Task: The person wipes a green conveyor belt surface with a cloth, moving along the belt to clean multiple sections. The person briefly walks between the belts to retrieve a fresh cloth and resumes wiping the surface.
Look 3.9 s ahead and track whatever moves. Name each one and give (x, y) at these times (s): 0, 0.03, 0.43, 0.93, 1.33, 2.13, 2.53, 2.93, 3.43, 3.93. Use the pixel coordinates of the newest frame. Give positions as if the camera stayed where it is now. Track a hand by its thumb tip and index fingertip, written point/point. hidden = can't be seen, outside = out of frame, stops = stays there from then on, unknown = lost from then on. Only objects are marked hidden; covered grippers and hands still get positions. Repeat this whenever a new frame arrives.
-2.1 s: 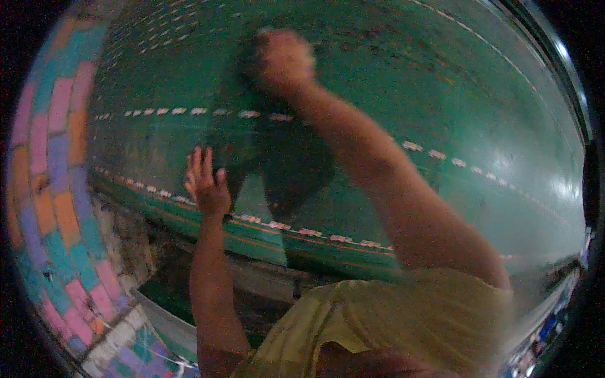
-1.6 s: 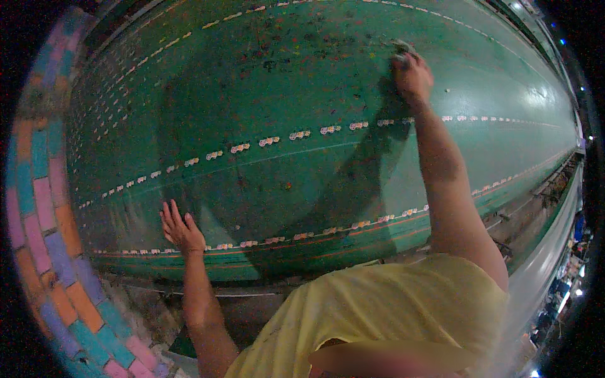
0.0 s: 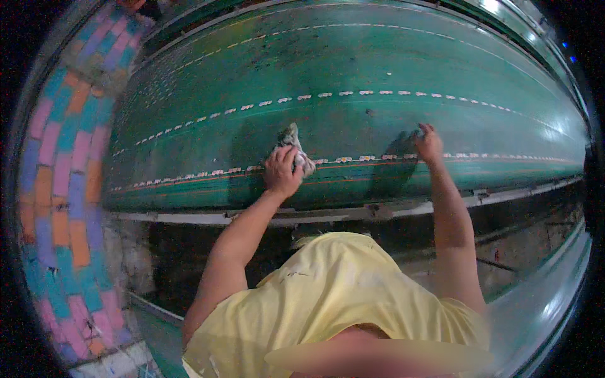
crumpled grey-white cloth: (292, 153) (295, 156) (287, 122) (280, 49) (294, 121) (367, 64) (288, 91) (259, 156) (257, 74) (380, 83)
left hand: (302, 165)/(296, 149) (303, 171)/(298, 155) (308, 119)/(303, 104) (297, 49)/(294, 42) (316, 133)/(315, 124) (378, 70)/(377, 63) (292, 98)/(297, 88) (271, 164)/(266, 149) (262, 79)/(261, 70) (393, 89)/(396, 80)
right hand: (412, 136)/(417, 124) (417, 134)/(423, 124) (428, 132)/(435, 121) (435, 139)/(441, 127) (430, 131)/(436, 120) (431, 134)/(437, 122) (430, 130)/(438, 121) (432, 130)/(439, 121) (435, 137)/(441, 125) (428, 130)/(436, 120)

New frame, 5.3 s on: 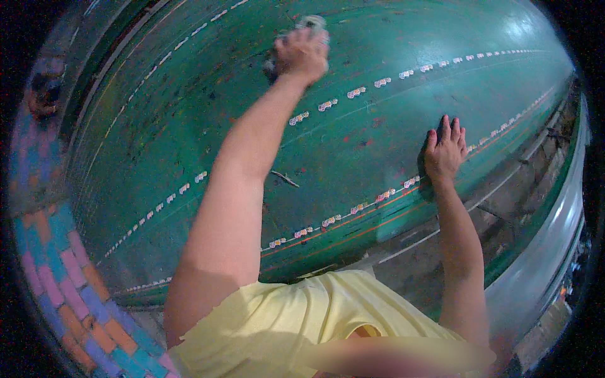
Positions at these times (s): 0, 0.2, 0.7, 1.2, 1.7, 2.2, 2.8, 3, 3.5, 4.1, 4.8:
crumpled grey-white cloth: (300, 43) (350, 103) (230, 88) (295, 197) (288, 173) (351, 20) (175, 121) (178, 142) (426, 77) (203, 175) (297, 154)
left hand: (322, 44)/(321, 32) (366, 120)/(376, 105) (258, 92)/(254, 79) (307, 207)/(312, 192) (308, 171)/(302, 154) (375, 16)/(365, 10) (185, 123)/(180, 109) (198, 121)/(188, 118) (448, 86)/(447, 73) (216, 161)/(207, 158) (322, 156)/(313, 142)
right hand: (433, 131)/(447, 115) (436, 131)/(449, 116) (431, 128)/(446, 113) (421, 122)/(434, 105) (465, 106)/(472, 94) (469, 115)/(476, 101) (474, 113)/(480, 100) (472, 114)/(478, 101) (472, 116)/(479, 103) (470, 111)/(477, 100) (457, 108)/(464, 93)

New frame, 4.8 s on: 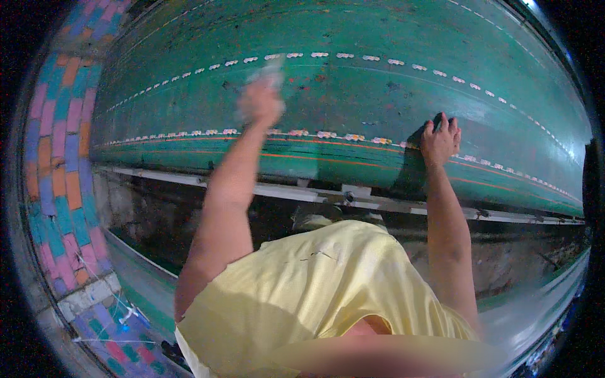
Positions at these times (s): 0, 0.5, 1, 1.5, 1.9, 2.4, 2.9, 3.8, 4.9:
crumpled grey-white cloth: (264, 85) (342, 103) (363, 4) (396, 144) (331, 28) (476, 113) (362, 89) (276, 90) (311, 8)
left hand: (281, 96)/(280, 83) (361, 116)/(366, 99) (376, 9)/(379, 2) (400, 171)/(415, 165) (349, 32)/(345, 21) (485, 132)/(491, 124) (380, 90)/(372, 86) (290, 95)/(282, 82) (322, 12)/(324, 2)
right hand: (430, 123)/(445, 115) (504, 141)/(514, 138) (500, 150)/(510, 146) (502, 147)/(512, 143) (499, 145)/(510, 142) (495, 139)/(507, 136) (512, 154)/(522, 149) (519, 161)/(526, 155) (523, 168)/(529, 161)

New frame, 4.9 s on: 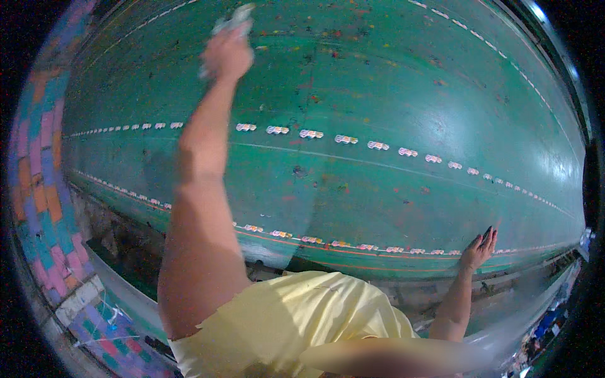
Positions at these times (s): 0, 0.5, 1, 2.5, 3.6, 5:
crumpled grey-white cloth: (227, 36) (197, 108) (465, 187) (383, 40) (384, 33) (393, 42)
left hand: (242, 39)/(245, 24) (212, 103)/(206, 97) (471, 209)/(478, 199) (404, 46)/(398, 34) (425, 35)/(414, 27) (428, 21)/(412, 16)
right hand: (482, 234)/(492, 226) (478, 229)/(490, 222) (474, 222)/(486, 215) (508, 215)/(516, 209) stops

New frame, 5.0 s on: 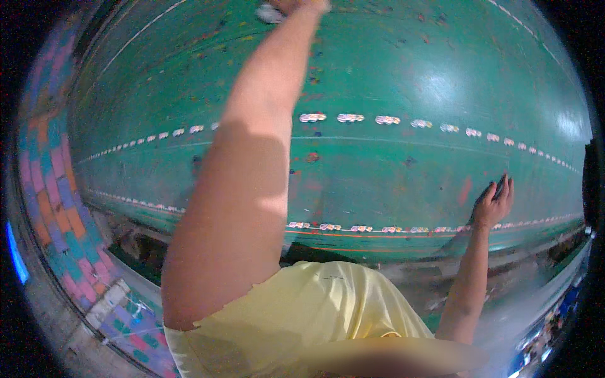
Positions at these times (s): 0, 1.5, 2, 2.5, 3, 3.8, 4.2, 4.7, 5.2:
crumpled grey-white cloth: (276, 10) (292, 206) (395, 160) outside (444, 188) (486, 64) (492, 71) (416, 218) (449, 154)
left hand: outside (323, 206)/(318, 199) (421, 164)/(424, 152) (440, 8)/outside (452, 205)/(456, 198) (501, 84)/(498, 76) (509, 84)/(505, 74) (425, 229)/(425, 222) (490, 147)/(484, 138)
right hand: (495, 182)/(507, 173) (482, 168)/(498, 158) (523, 181)/(533, 174) (524, 198)/(534, 190) (524, 186)/(534, 180) (521, 193)/(532, 186) (520, 192)/(532, 186) (521, 183)/(531, 173) (527, 195)/(537, 187)

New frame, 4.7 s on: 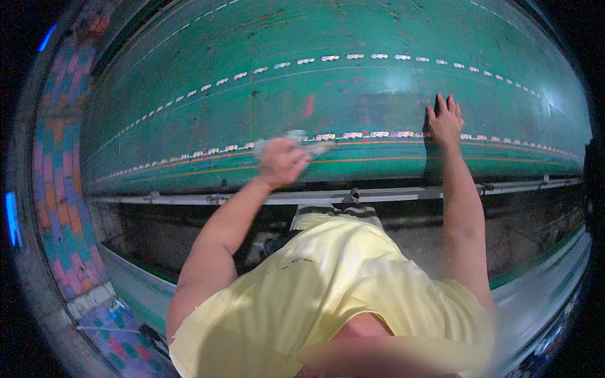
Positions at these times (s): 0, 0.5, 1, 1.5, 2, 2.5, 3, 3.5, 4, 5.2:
crumpled grey-white cloth: (286, 147) (305, 92) (246, 98) (390, 19) (321, 11) (221, 71) (412, 123) (290, 108) (437, 28) (350, 120)
left hand: (304, 160)/(300, 153) (346, 73)/(341, 70) (260, 103)/(257, 94) (408, 26)/(404, 24) (338, 11)/(331, 11) (234, 63)/(226, 60) (423, 142)/(425, 135) (300, 99)/(291, 97) (454, 34)/(447, 30) (366, 121)/(356, 113)
right hand: (433, 107)/(444, 95) (451, 119)/(461, 106) (456, 124)/(465, 110) (455, 132)/(465, 115) (457, 131)/(467, 116) (452, 127)/(464, 113) (442, 121)/(453, 105) (498, 120)/(508, 113) (500, 128)/(510, 118) (492, 104)/(496, 91)

